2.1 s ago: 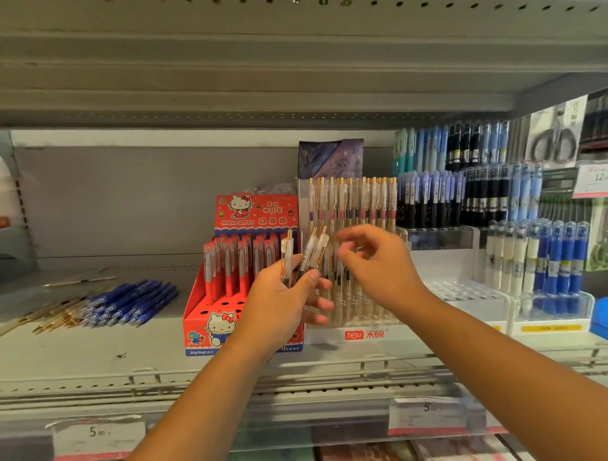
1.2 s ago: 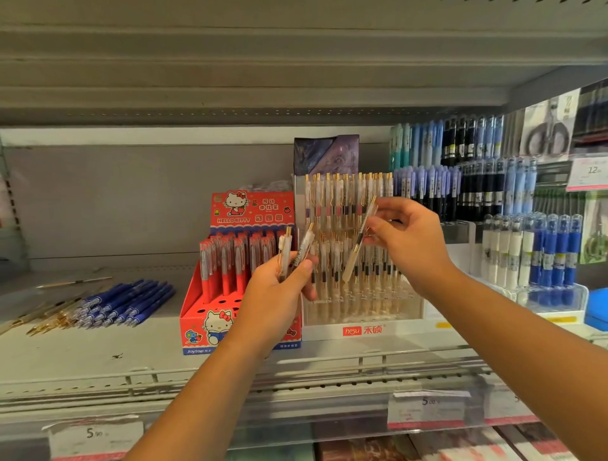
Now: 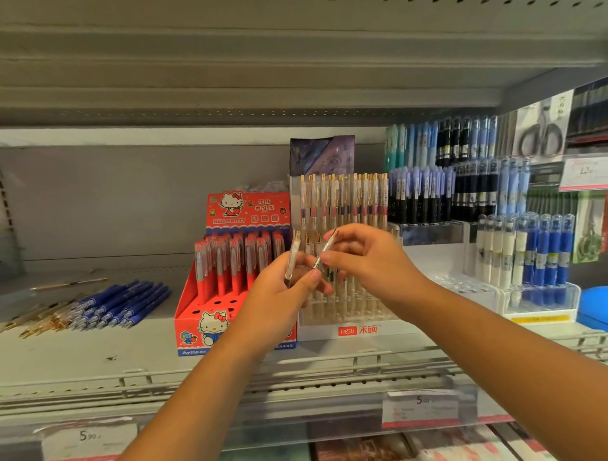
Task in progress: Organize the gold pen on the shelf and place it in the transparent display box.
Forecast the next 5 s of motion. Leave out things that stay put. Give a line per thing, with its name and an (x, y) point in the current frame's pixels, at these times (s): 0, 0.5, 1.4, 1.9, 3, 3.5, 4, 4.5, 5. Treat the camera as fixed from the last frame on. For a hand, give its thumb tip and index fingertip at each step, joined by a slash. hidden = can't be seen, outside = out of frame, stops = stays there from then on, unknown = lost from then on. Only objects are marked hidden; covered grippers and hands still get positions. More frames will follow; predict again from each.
clear gold pen: (318, 261) (356, 253) (356, 268) hidden hidden hidden hidden hidden hidden
clear gold pen: (292, 261) (287, 257) (312, 287) (316, 279) (373, 256) (367, 268) hidden hidden hidden
left hand: (317, 266)/(323, 264) (300, 251)/(307, 276) (318, 275)/(314, 268) (325, 271)/(318, 261) (353, 285)/(350, 222) (354, 282)/(351, 220) (317, 261)/(308, 223) (113, 329)/(112, 304) outside
right hand: (321, 253)/(321, 241) (362, 232)/(368, 217) (346, 258)/(357, 244) (340, 245)/(346, 235) (374, 232)/(380, 216) (362, 253)/(369, 242) (358, 260)/(352, 239) (174, 314)/(167, 298) outside/(6, 314)

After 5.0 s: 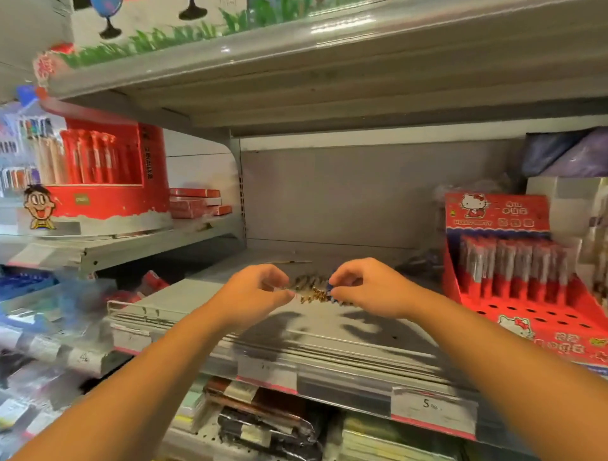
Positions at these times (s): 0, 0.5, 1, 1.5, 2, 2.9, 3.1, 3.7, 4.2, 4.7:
bunch of clear gold pens: (310, 288) (310, 288) (310, 288) (310, 288) (299, 284) (305, 288) (307, 288) (294, 287) (286, 286) (280, 283)
left hand: (296, 291)/(293, 280) (281, 265)/(279, 265) (283, 259)/(292, 253) (284, 265)/(281, 262) (296, 269)/(286, 285) (324, 287)/(318, 290) (323, 287)/(319, 290) (314, 290)/(306, 289) (292, 287)/(296, 264) (288, 282)/(290, 282)
right hand: (329, 290)/(328, 286) (309, 260)/(311, 263) (318, 270)/(318, 268) (322, 273)/(330, 274) (324, 271)/(324, 275) (329, 273)/(320, 278) (330, 273)/(321, 276) (321, 284)/(318, 283) (318, 285)/(327, 286) (323, 280)/(322, 280)

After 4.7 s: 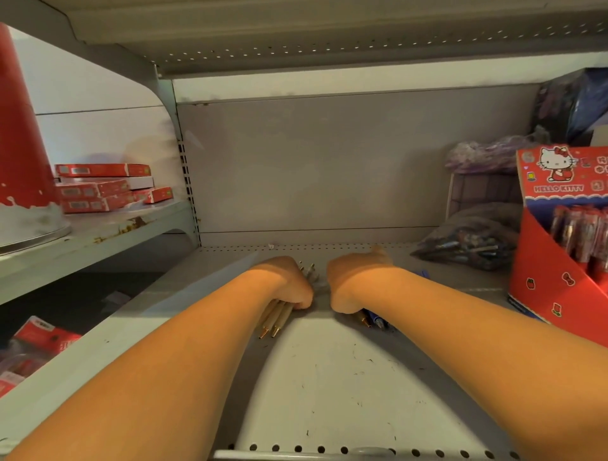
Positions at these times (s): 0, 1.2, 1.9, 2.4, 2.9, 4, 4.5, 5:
bunch of clear gold pens: (283, 306) (452, 231) outside outside outside outside outside outside
clear gold pen: (359, 315) (539, 180) hidden outside outside hidden hidden hidden
left hand: (291, 299)/(293, 299) (491, 226)/(493, 184) unknown
right hand: (344, 291)/(345, 292) (534, 172)/(497, 184) unknown

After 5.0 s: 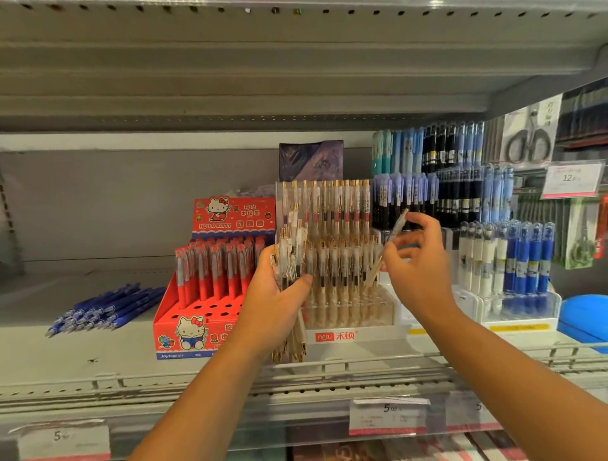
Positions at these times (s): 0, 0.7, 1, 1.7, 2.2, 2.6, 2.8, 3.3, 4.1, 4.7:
bunch of clear gold pens: (290, 282) (290, 283) (289, 282) (295, 286) (287, 283) (286, 283) (287, 284) (287, 282) (278, 284) (240, 276)
clear gold pen: (387, 249) (376, 276) (376, 274) hidden hidden hidden hidden hidden hidden hidden
clear gold pen: hidden hidden hidden (321, 261) (372, 245) (385, 260) (379, 272) hidden hidden hidden
clear gold pen: hidden hidden hidden hidden hidden hidden hidden hidden (304, 284) (306, 255)
left hand: (308, 273)/(303, 245) (310, 271)/(304, 247) (308, 271)/(301, 247) (318, 274)/(312, 247) (305, 276)/(305, 251) (305, 275)/(305, 250) (304, 273)/(301, 250) (313, 271)/(301, 244) (299, 262)/(291, 243) (256, 253)/(247, 237)
right hand: (386, 241)/(403, 213) (364, 274)/(369, 246) (369, 265)/(379, 234) (320, 254)/(333, 239) (381, 226)/(390, 204) (387, 243)/(391, 226) (376, 261)/(379, 244) (355, 257)/(352, 246) (310, 254)/(307, 256) (305, 217)/(317, 210)

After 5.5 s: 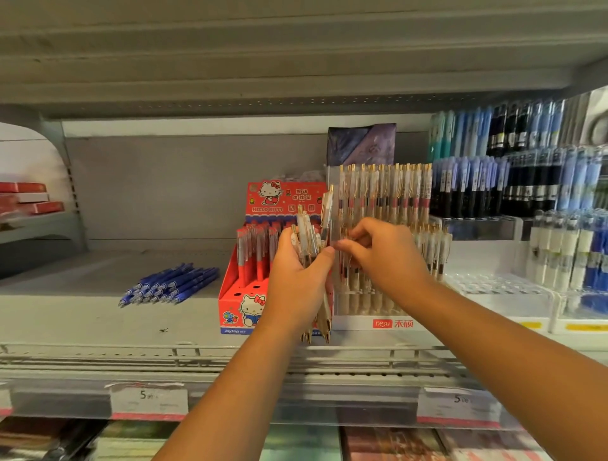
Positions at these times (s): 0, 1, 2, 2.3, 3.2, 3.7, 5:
bunch of clear gold pens: (313, 261) (318, 270) (326, 275) (327, 275) (326, 277) (334, 277) (325, 279)
clear gold pen: hidden (381, 235) (361, 264) (367, 265) hidden hidden hidden
clear gold pen: hidden hidden hidden hidden hidden (348, 267) (377, 255)
left hand: (332, 242)/(326, 223) (343, 251)/(340, 235) (359, 260)/(350, 239) (359, 258)/(348, 238) (363, 261)/(351, 236) (366, 266)/(361, 247) (345, 246)/(345, 253)
right hand: (335, 241)/(346, 240) (387, 202)/(400, 185) (353, 243)/(359, 229) (358, 241)/(367, 228) (358, 239)/(355, 232) (349, 257)/(347, 249) (382, 223)/(380, 211)

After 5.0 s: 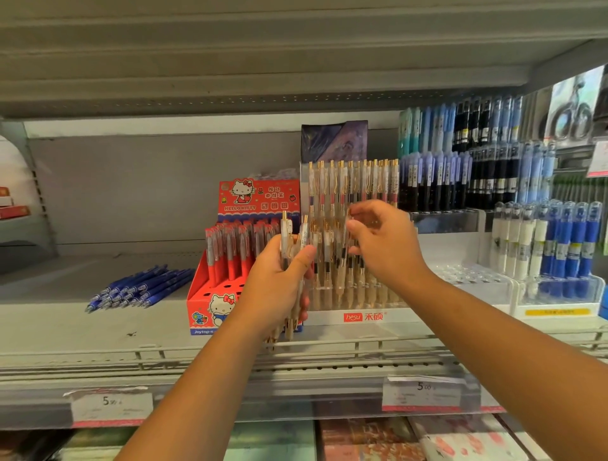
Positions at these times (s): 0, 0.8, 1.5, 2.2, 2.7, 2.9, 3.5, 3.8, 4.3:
bunch of clear gold pens: (292, 276) (296, 272) (288, 271) (293, 273) (301, 267) (306, 266) (295, 265) (299, 263) (304, 265)
clear gold pen: hidden (313, 261) (374, 241) (356, 257) hidden hidden hidden hidden hidden
clear gold pen: hidden hidden hidden hidden hidden (326, 255) (358, 260) (384, 239) (372, 259)
left hand: (310, 243)/(311, 249) (326, 255)/(323, 245) (314, 245)/(314, 253) (305, 251)/(314, 257) (322, 253)/(320, 239) (324, 254)/(326, 241) (308, 248)/(313, 244) (315, 251)/(317, 242) (321, 257)/(326, 251)
right hand: (349, 219)/(347, 207) (323, 237)/(322, 225) (388, 214)/(394, 203) (354, 239)/(358, 223) (356, 233)/(357, 217) (335, 252)/(334, 241) (373, 229)/(368, 217) (405, 211)/(402, 195) (373, 233)/(370, 216)

